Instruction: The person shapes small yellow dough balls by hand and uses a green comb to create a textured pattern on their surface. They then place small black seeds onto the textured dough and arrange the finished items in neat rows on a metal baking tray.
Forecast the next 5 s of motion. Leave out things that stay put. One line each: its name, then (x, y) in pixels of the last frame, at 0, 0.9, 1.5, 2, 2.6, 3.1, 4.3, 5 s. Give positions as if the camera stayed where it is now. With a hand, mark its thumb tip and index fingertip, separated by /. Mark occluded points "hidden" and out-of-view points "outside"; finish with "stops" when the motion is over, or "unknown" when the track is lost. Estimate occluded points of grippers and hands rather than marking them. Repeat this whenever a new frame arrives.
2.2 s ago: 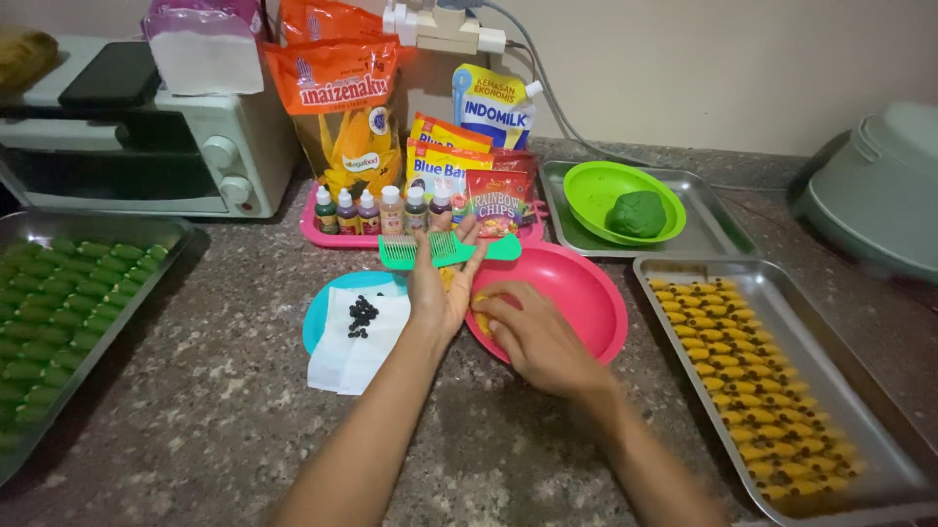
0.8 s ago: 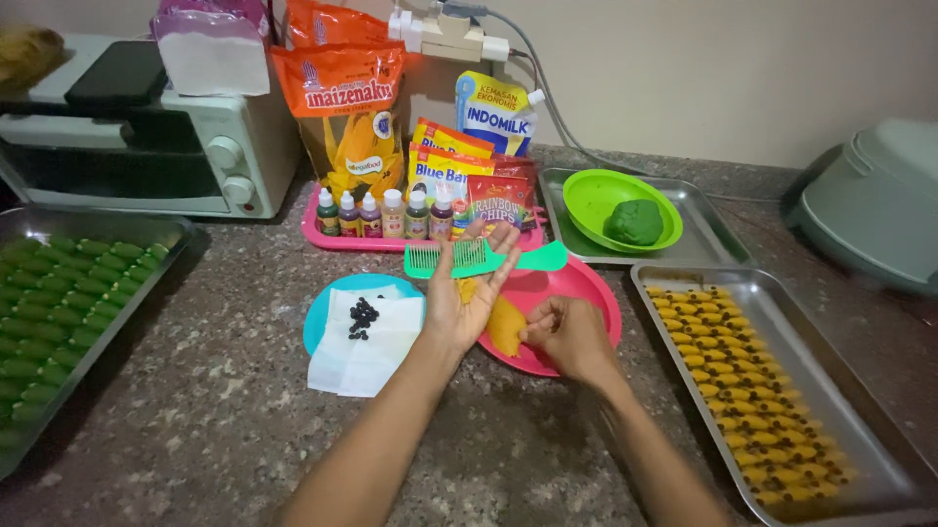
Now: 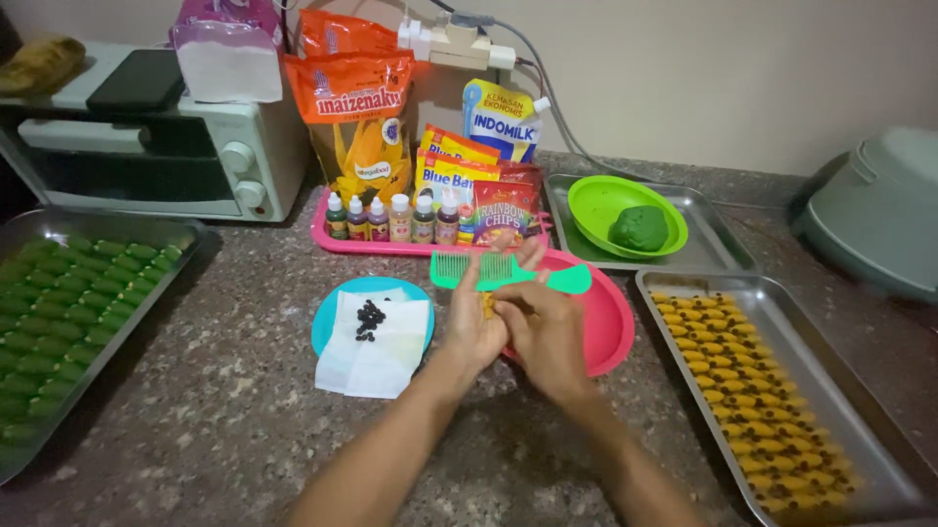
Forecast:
green plastic comb: (506, 272) (553, 306) (500, 286) (540, 297) (513, 282) (521, 281) (506, 289) (502, 297)
small yellow dough piece: (490, 306) (497, 315) (503, 322) (501, 324) (500, 326) hidden (507, 327) (529, 321)
left hand: (471, 238)/(514, 233) (477, 292)/(484, 224) (463, 255)/(524, 242) (490, 274)/(487, 211) (448, 250)/(516, 229) (451, 242)/(490, 215) (467, 258)/(528, 244) (493, 259)/(558, 240)
right hand: (498, 308)/(489, 299) (486, 269)/(492, 216) (511, 239)/(500, 195) (474, 246)/(469, 182) (549, 228)/(535, 175) (547, 287)/(525, 233) (561, 229)/(528, 178) (521, 246)/(517, 197)

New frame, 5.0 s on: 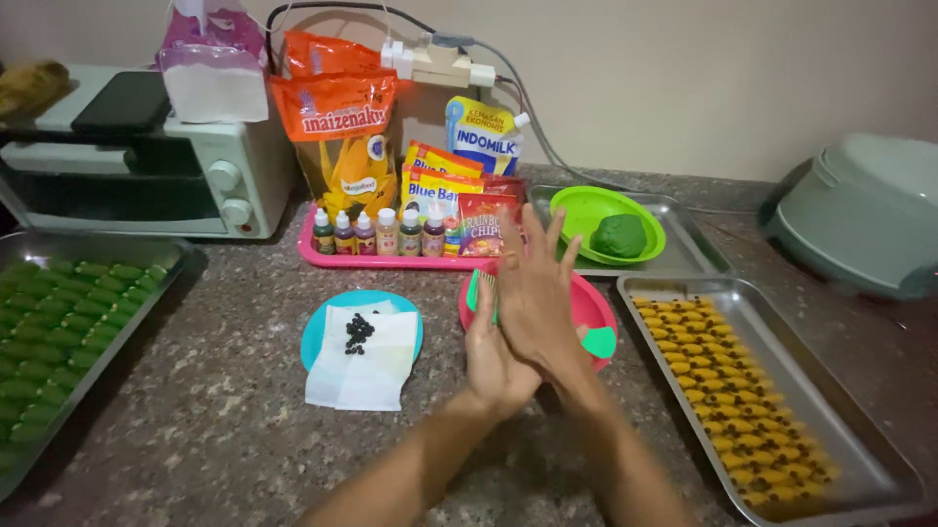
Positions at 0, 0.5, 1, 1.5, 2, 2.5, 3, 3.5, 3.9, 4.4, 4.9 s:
green plastic comb: (490, 303) (539, 330) (558, 344) (530, 314) (535, 327) (560, 349) (529, 319) (534, 316) (527, 303) (323, 266) (333, 275)
small yellow dough piece: (516, 327) (531, 323) (548, 323) (518, 297) (527, 319) (552, 325) (522, 301) (523, 302) (507, 287) (298, 261) (310, 269)
left hand: (479, 267)/(541, 247) (500, 285)/(560, 277) (533, 297)/(576, 300) (491, 275)/(522, 283) (507, 285)/(556, 281) (537, 303)/(578, 310) (503, 279)/(544, 273) (502, 282)/(541, 282) (488, 271)/(530, 261) (270, 249)/(317, 224) (276, 261)/(320, 237)
right hand: (506, 253)/(501, 207) (549, 240)/(532, 204) (569, 237)/(549, 218) (510, 309)/(507, 286) (529, 284)/(521, 266) (558, 250)/(542, 248) (535, 315)/(535, 295) (527, 318)/(534, 288) (540, 295)/(536, 275) (417, 321)/(407, 310) (364, 347)/(361, 342)

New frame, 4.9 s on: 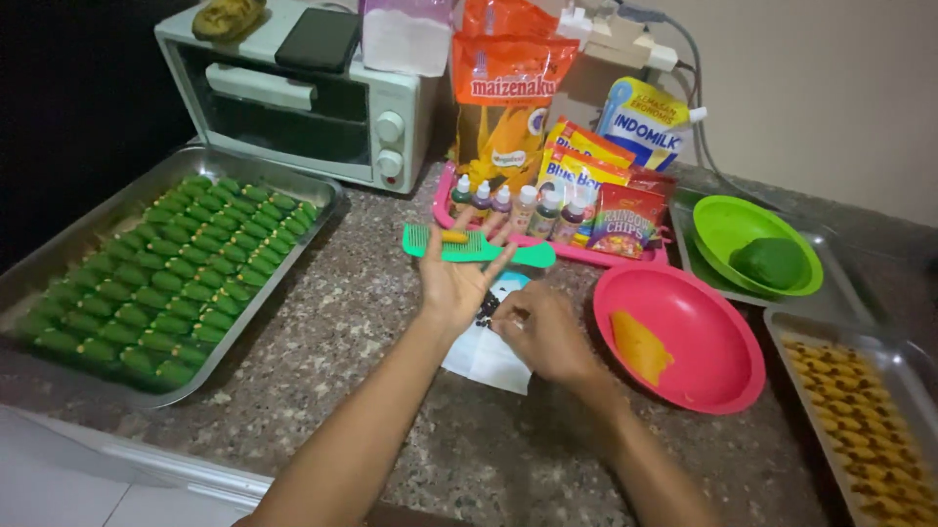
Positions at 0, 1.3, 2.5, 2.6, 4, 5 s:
green plastic comb: (476, 247) (489, 251) (501, 258) (517, 274) (469, 243) (509, 260)
small yellow dough piece: (456, 237) (469, 239) (481, 245) (510, 259) (449, 232) (490, 245)
left hand: (429, 224)/(470, 208) (447, 221)/(489, 209) (461, 223)/(509, 214) (490, 239)/(535, 232) (426, 219)/(463, 202) (473, 227)/(513, 216)
right hand: (499, 326)/(497, 321) (497, 330)/(500, 326) (530, 283)/(527, 279) (532, 278)/(532, 272) (508, 310)/(503, 307) (543, 273)/(544, 266)

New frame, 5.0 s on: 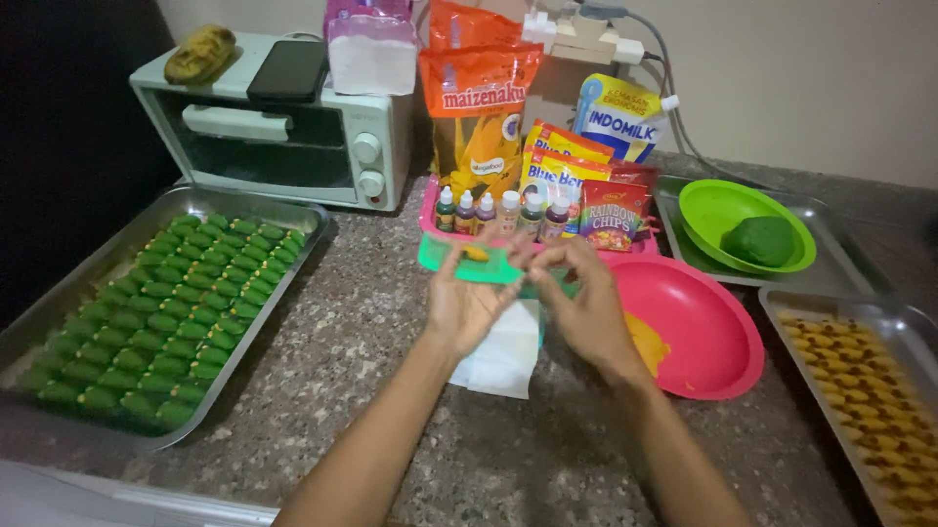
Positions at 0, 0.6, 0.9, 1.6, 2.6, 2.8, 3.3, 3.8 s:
green plastic comb: (495, 266) (547, 311) (551, 315) (542, 297) (881, 386) (883, 403) (864, 408) (856, 400)
small yellow dough piece: (475, 253) (542, 290) (545, 294) (529, 277) outside outside outside outside
left hand: (456, 238)/(495, 223) (532, 266)/(570, 273) (535, 264)/(573, 271) (507, 252)/(559, 254) (840, 331)/(901, 346) (844, 348)/(893, 357) (816, 353)/(878, 359) (806, 348)/(868, 350)
right hand: (527, 277)/(527, 270) (543, 289)/(546, 283) (543, 282)/(541, 276) (561, 274)/(558, 249) outside outside outside outside

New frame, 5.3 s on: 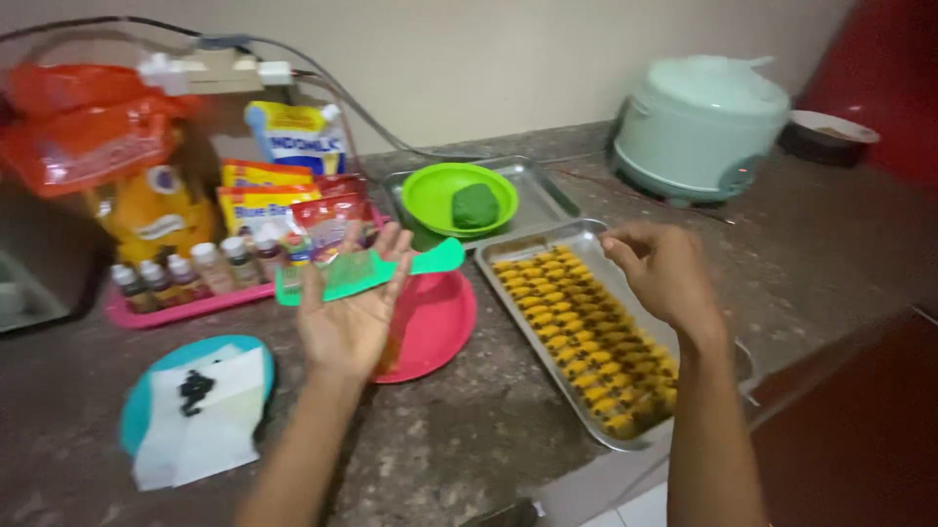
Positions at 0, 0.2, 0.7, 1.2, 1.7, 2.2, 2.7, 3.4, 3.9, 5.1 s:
green plastic comb: (369, 271) (294, 287) (292, 300) (293, 301) (291, 302) (289, 302) (303, 301) (306, 295) (317, 297) (317, 294)
small yellow dough piece: hidden hidden hidden hidden hidden (390, 344) (312, 324) (300, 329) (310, 331) (316, 333)
left hand: (308, 259)/(356, 224) (227, 281)/(275, 243) (232, 293)/(275, 257) (234, 294)/(278, 259) (231, 296)/(274, 261) (234, 295)/(273, 262) (241, 289)/(287, 257) (274, 285)/(289, 255) (292, 287)/(306, 259) (292, 271)/(317, 252)
right hand: (602, 242)/(600, 240) (537, 248)/(534, 244) (376, 342)/(379, 339) (391, 347)/(389, 343) (391, 359)/(391, 344) (393, 350)/(384, 344) (339, 344)/(313, 316) (379, 329)/(381, 326) (386, 338)/(383, 338) (334, 315)/(309, 311)

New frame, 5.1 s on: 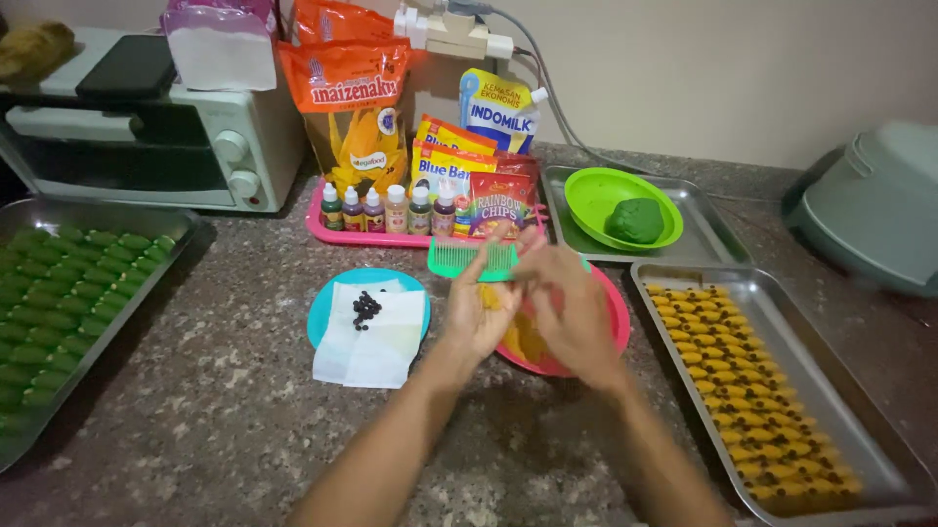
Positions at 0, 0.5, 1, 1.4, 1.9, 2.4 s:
green plastic comb: (501, 262) (595, 326) (595, 327) (565, 305) (565, 306) (532, 290)
small yellow dough piece: (490, 297) hidden hidden hidden hidden (503, 317)
left hand: (489, 235)/(512, 224) (493, 242)/(543, 230) (497, 257)/(552, 245) (465, 237)/(514, 218) (469, 249)/(522, 235) (468, 261)/(523, 249)
right hand: (526, 288)/(505, 277) (504, 272)/(503, 221) (502, 265)/(501, 207) (501, 267)/(499, 218) (487, 258)/(495, 206) (541, 224)/(543, 186)

